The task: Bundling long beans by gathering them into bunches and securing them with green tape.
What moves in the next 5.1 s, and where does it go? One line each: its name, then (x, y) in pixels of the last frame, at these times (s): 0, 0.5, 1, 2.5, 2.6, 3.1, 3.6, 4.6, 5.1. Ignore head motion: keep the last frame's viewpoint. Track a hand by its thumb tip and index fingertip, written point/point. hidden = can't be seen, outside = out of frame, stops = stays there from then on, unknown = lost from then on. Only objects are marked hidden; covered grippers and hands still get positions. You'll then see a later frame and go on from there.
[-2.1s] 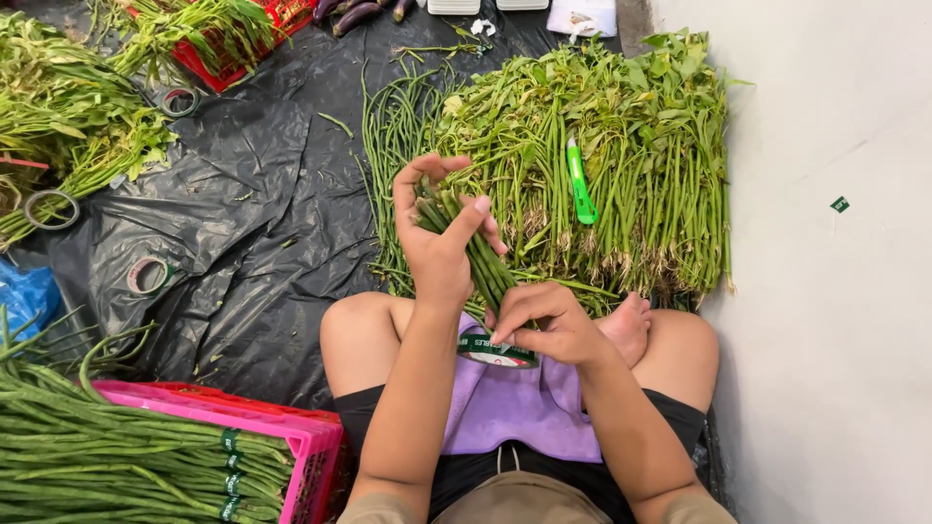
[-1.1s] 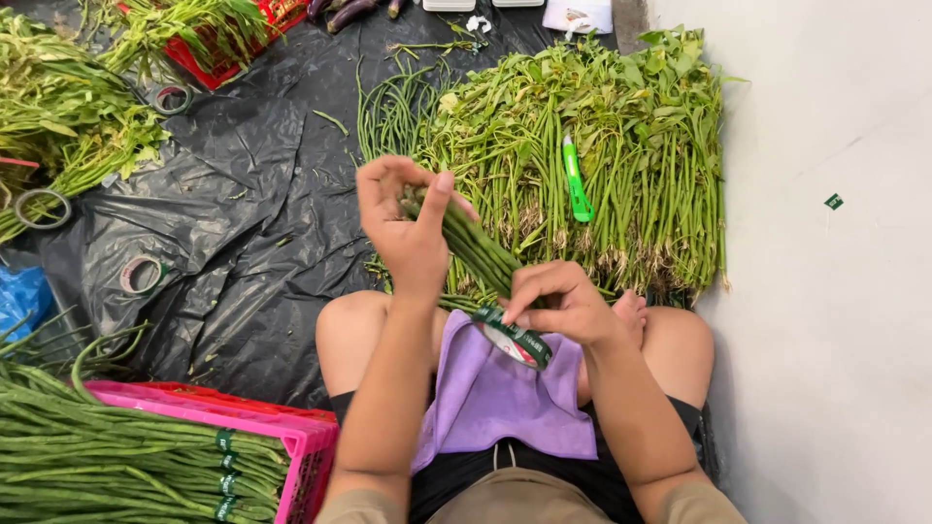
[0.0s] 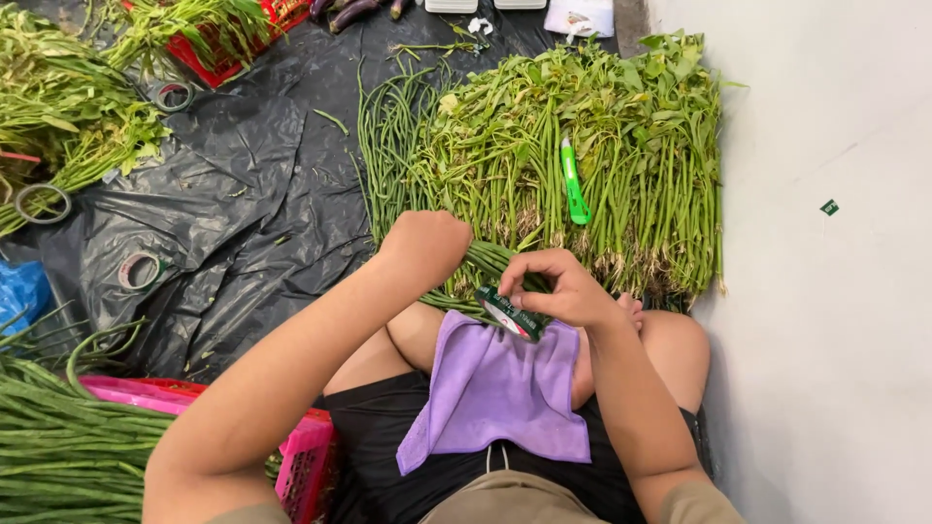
bunch of long green beans: (488, 263) (498, 274) (521, 245) (526, 243) (526, 238) (527, 239) (528, 239) (531, 250) (531, 260)
green printed tape roll: (508, 313) (514, 299) hidden (510, 324) (510, 323) (506, 292) (509, 283) (492, 291) (497, 304)
left hand: (450, 245)/(442, 246) (497, 306)/(475, 316) (535, 283)/(510, 282) (478, 281)/(471, 262) (484, 272)/(462, 259) (483, 262)/(470, 273) (481, 262)/(469, 264) (482, 290)/(469, 286) (489, 278)/(477, 281)
right hand: (512, 303)/(506, 298) (516, 275)/(509, 267) (517, 263)/(511, 260) (516, 313)/(515, 286) (514, 305)/(515, 279) (513, 271)/(508, 276) (514, 289)/(502, 267) (494, 305)/(472, 262) (498, 316)/(474, 279)

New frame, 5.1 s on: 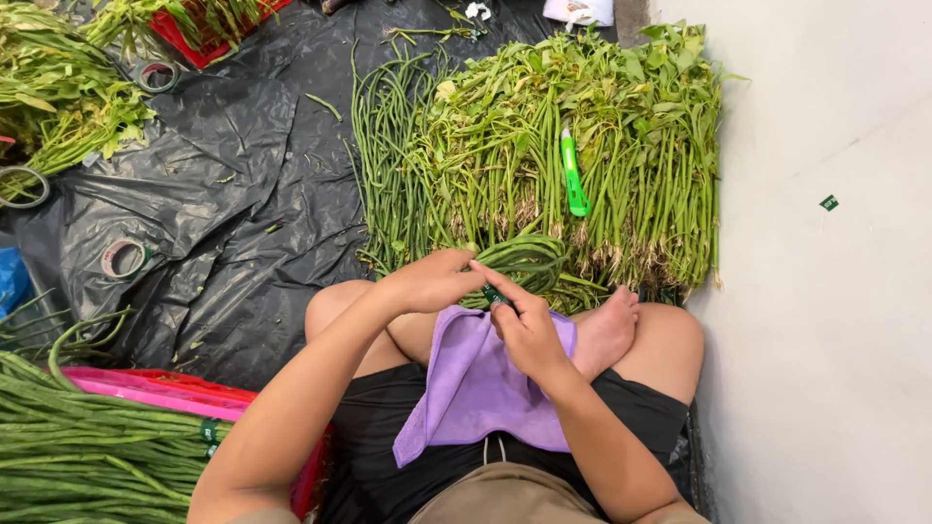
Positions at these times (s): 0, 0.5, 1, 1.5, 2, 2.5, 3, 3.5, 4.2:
bunch of long green beans: (530, 253) (537, 253) (543, 250) (531, 253) (515, 273) (543, 279) (571, 231) (581, 221) (577, 234)
green printed tape roll: (495, 297) (491, 297) (492, 309) (484, 314) (504, 322) (501, 316) (526, 220) (537, 214) (546, 216)
left hand: (488, 271)/(474, 274) (476, 264)/(478, 260) (484, 260)/(483, 254) (486, 268)/(484, 286) (485, 271)/(490, 288) (495, 269)/(499, 284) (536, 183)/(541, 202) (549, 168)/(554, 190) (549, 183)/(558, 192)
right hand: (497, 310)/(472, 272) (499, 307)/(493, 241) (497, 309)/(525, 244) (489, 304)/(539, 265) (517, 246)/(529, 239) (526, 194)/(533, 184) (565, 223)/(566, 209) (568, 233)/(562, 216) (537, 174)/(521, 159)

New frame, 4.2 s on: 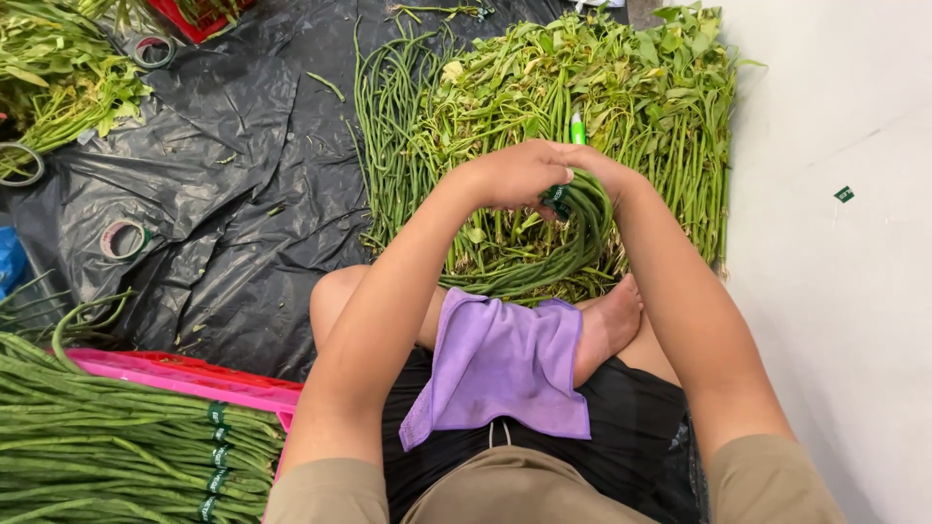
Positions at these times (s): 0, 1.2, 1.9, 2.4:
bunch of long green beans: (588, 229) (554, 271) (543, 280) (529, 277)
green printed tape roll: (553, 207) (514, 202) (509, 195) (507, 194)
left hand: (561, 174)/(569, 183) (525, 265)/(522, 236) (523, 267)/(502, 234) (490, 222)/(478, 229)
right hand: (545, 162)/(529, 145) (519, 198)/(514, 181) (515, 198)/(512, 189) (513, 200)/(511, 192)

